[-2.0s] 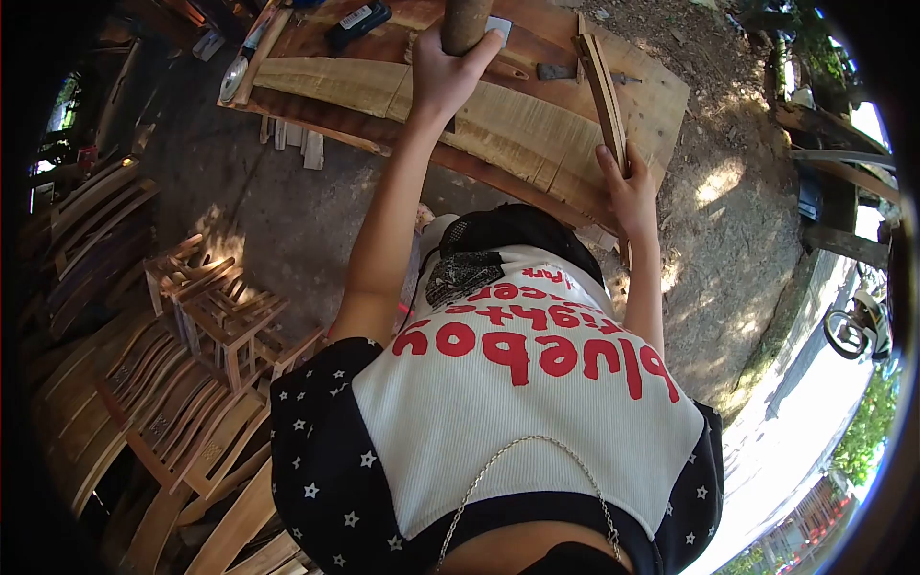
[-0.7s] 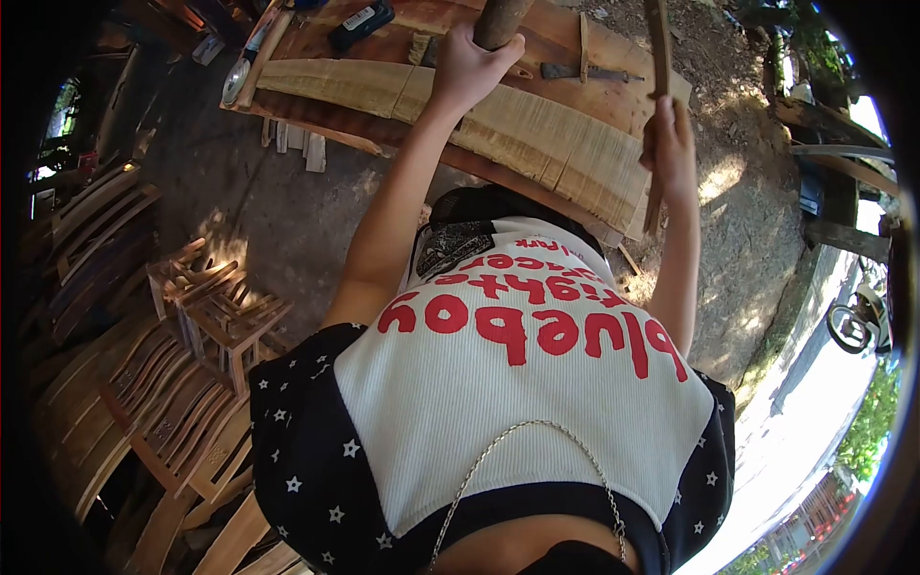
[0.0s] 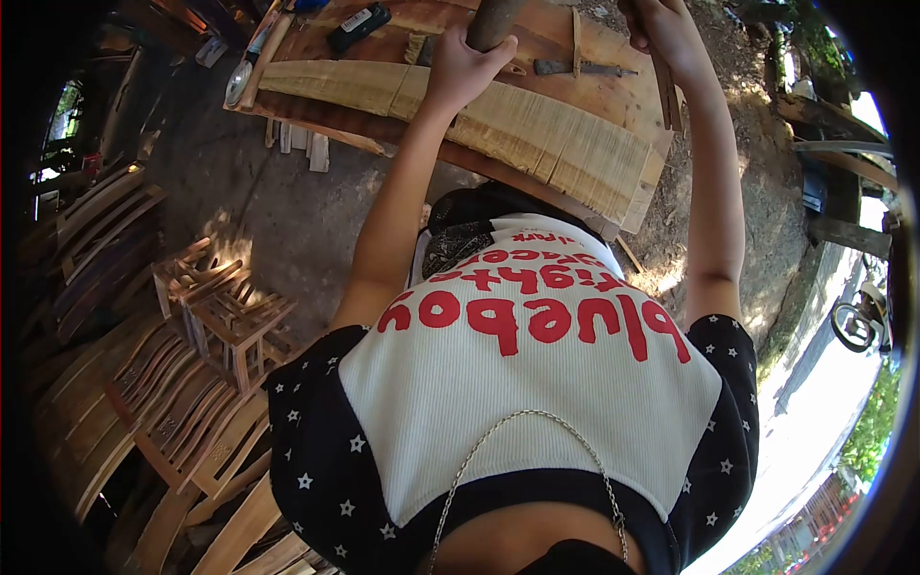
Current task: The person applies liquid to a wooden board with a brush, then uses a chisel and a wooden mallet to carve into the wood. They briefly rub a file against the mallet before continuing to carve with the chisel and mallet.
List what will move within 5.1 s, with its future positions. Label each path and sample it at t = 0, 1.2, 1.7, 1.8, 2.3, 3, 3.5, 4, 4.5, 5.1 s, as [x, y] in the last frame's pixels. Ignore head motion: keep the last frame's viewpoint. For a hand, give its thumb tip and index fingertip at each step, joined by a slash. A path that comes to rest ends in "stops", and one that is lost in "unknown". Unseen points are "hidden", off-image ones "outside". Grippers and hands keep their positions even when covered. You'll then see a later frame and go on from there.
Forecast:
long curved wooden strip: [654, 40] [641, 35] [661, 34] [632, 52] [638, 53] [648, 24] outside hidden [583, 5] [666, 68]
right hand: outside outside outside outside outside outside outside outside [630, 44]/[631, 65] [664, 82]/[679, 77]

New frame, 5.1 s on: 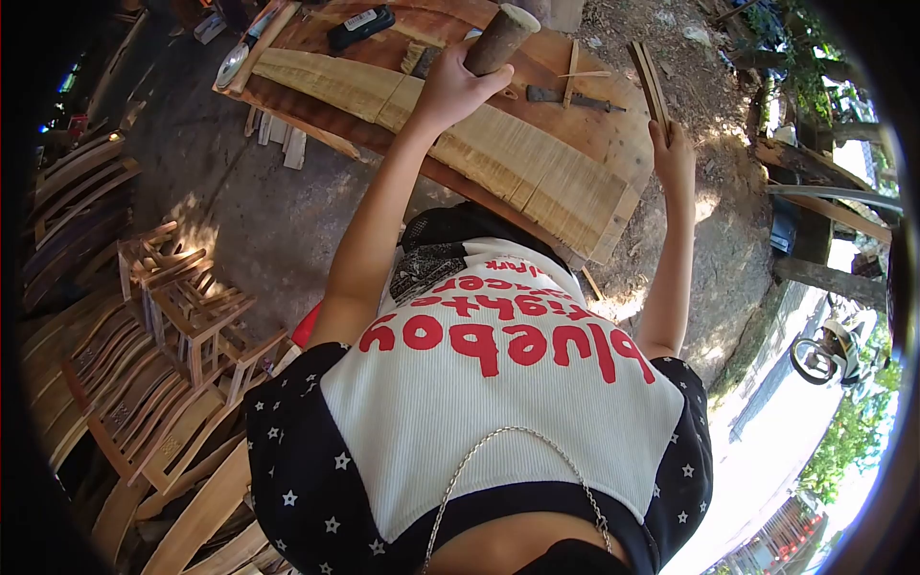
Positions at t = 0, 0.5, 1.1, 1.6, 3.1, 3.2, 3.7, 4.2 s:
long curved wooden strip: [661, 118] [646, 106] [637, 90] [630, 94] stops
flat dark metal chisel blade: [575, 99] [575, 99] [575, 99] [569, 100] [544, 49] [557, 42] [632, 7] outside
right hand: [651, 123]/[666, 119] [638, 126]/[655, 118] [611, 107]/[612, 94] [592, 113]/[594, 105] [578, 91]/[571, 82] [613, 65]/[606, 56] [631, 41]/[605, 56] [708, 28]/[670, 50]

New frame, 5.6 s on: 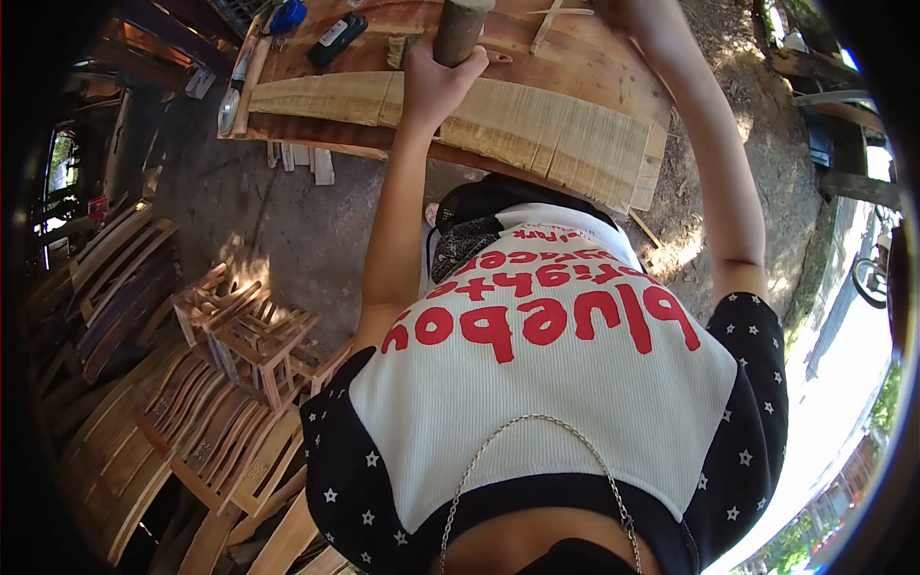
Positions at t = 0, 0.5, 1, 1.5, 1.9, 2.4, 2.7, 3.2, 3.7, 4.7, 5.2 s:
chisel with thick round wooden handle: [447, 56] [443, 60] [441, 64] [433, 72] [426, 82] [420, 95] [417, 100] [406, 135] [393, 178] [481, 63] [481, 73]
flat dark metal chisel blade: hidden hidden hidden outside outside [492, 6] [479, 12] [514, 22] [459, 118] outside outside
left hand: [481, 53]/[469, 60] [476, 55]/[468, 63] [476, 55]/[466, 63] [469, 60]/[458, 67] [462, 70]/[454, 77] [458, 77]/[450, 82] [455, 83]/[447, 89] [442, 111]/[433, 117] [433, 147]/[422, 145] [511, 51]/[493, 49] [508, 60]/[496, 67]
right hand: outside outside outside outside/[550, 30] outside outside outside/[488, 9] [491, 58]/[493, 58] [453, 144]/[450, 117] outside/[635, 18] outside/[639, 9]

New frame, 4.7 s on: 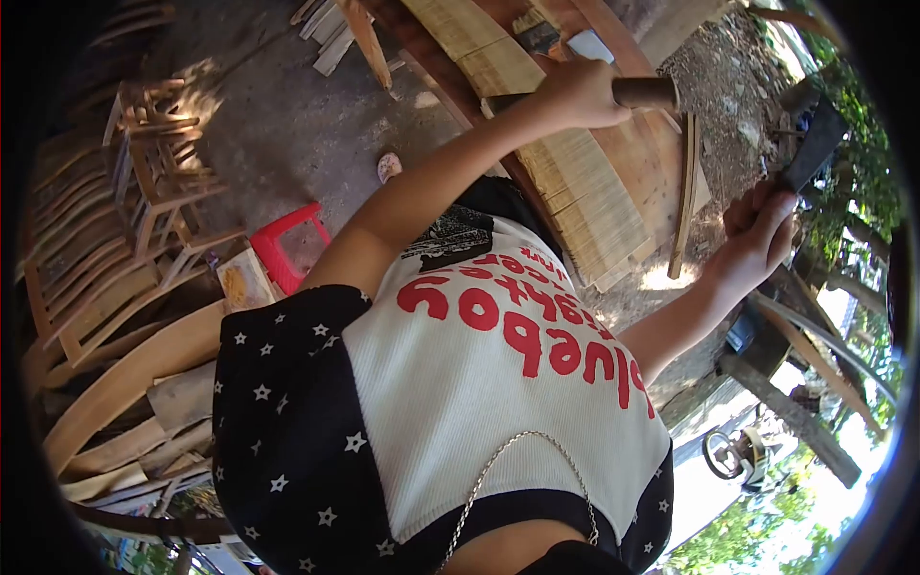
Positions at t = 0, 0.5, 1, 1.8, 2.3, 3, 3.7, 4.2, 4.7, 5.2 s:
chisel with thick round wooden handle: [592, 96] [595, 105] [595, 108] [586, 92] [583, 92] [609, 141] [616, 126] [608, 119] [607, 115] [597, 111]
flat dark metal chisel blade: [805, 162] [788, 163] [788, 154] [682, 92] [694, 99] [767, 146] [804, 166] [799, 173] [798, 168] [741, 117]
left hand: [625, 111]/[610, 95] [625, 118]/[608, 112] [623, 122]/[609, 116] [612, 104]/[603, 95] [607, 103]/[594, 96] [638, 160]/[621, 148] [647, 140]/[635, 134] [636, 129]/[621, 121] [639, 126]/[624, 118] [626, 115]/[615, 107]
right hand: [797, 197]/[753, 194] [779, 184]/[748, 183] [780, 178]/[749, 180] [684, 125]/[664, 153] [707, 130]/[682, 148] [766, 176]/[735, 197] [796, 195]/[763, 202] [789, 198]/[761, 207] [791, 191]/[762, 201] [745, 136]/[731, 154]

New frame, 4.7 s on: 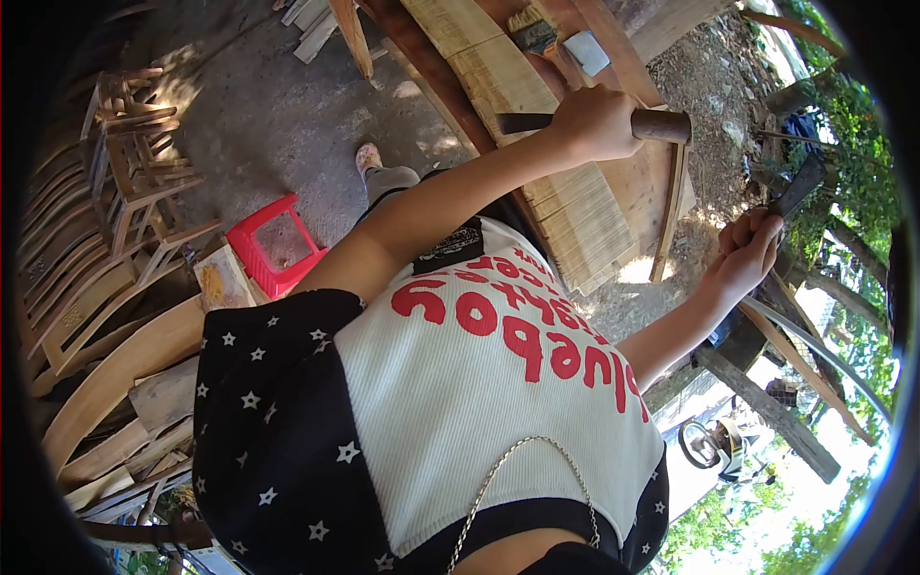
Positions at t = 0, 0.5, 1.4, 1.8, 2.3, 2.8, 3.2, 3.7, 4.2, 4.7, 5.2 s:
chisel with thick round wooden handle: [601, 124] [592, 118] [596, 138] [584, 97] [577, 93] [565, 97] [580, 114] [579, 85] [569, 79] [573, 86] [565, 85]
flat dark metal chisel blade: [792, 196] [740, 138] [774, 185] [772, 163] [760, 107] [678, 83] [747, 103] [752, 98] [752, 70] [686, 74] [676, 86]
left hand: [634, 137]/[619, 127] [621, 125]/[610, 116] [627, 155]/[614, 145] [615, 109]/[599, 105] [618, 104]/[597, 100] [601, 109]/[591, 101] [608, 127]/[594, 122] [613, 94]/[602, 89] [606, 87]/[595, 79] [607, 96]/[601, 85] [601, 94]/[593, 81]
right hand: [783, 217]/[753, 224] [741, 156]/[726, 173] [764, 210]/[742, 221] [764, 191]/[740, 201] [758, 141]/[733, 155] [699, 114]/[682, 142] [740, 128]/[717, 146] [746, 125]/[717, 141] [760, 97]/[737, 120] [700, 97]/[689, 134] [691, 113]/[683, 149]

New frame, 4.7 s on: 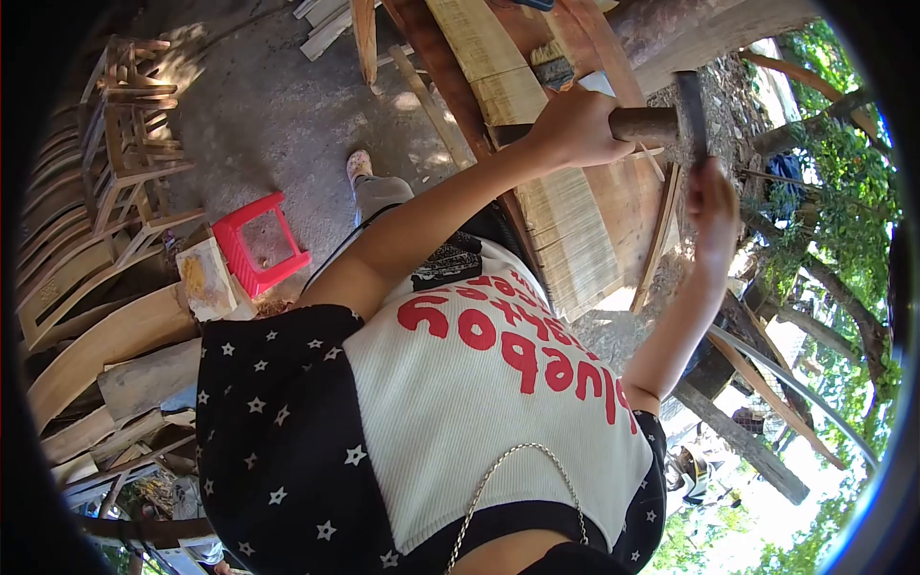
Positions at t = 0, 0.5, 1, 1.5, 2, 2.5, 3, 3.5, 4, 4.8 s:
chisel with thick round wooden handle: [589, 128] [582, 126] [590, 146] [610, 169] [611, 171] [608, 167] [605, 166] [603, 165] [586, 162] [614, 186]
flat dark metal chisel blade: [696, 132] [684, 142] [759, 170] [775, 200] [784, 263] [703, 199] [697, 195] [723, 209] [747, 223] [769, 285]
left hand: [620, 143]/[615, 131] [615, 139]/[607, 125] [622, 162]/[611, 151] [637, 190]/[626, 177] [637, 192]/[632, 180] [638, 183]/[624, 170] [636, 181]/[618, 170] [630, 179]/[618, 165] [615, 174]/[606, 164] [640, 203]/[628, 189]
right hand: [705, 155]/[689, 186] [694, 168]/[682, 199] [754, 200]/[730, 214] [768, 224]/[747, 234] [773, 274]/[750, 285] [712, 230]/[689, 250] [687, 220]/[670, 242] [718, 229]/[690, 249] [733, 241]/[709, 254] [754, 281]/[730, 286]

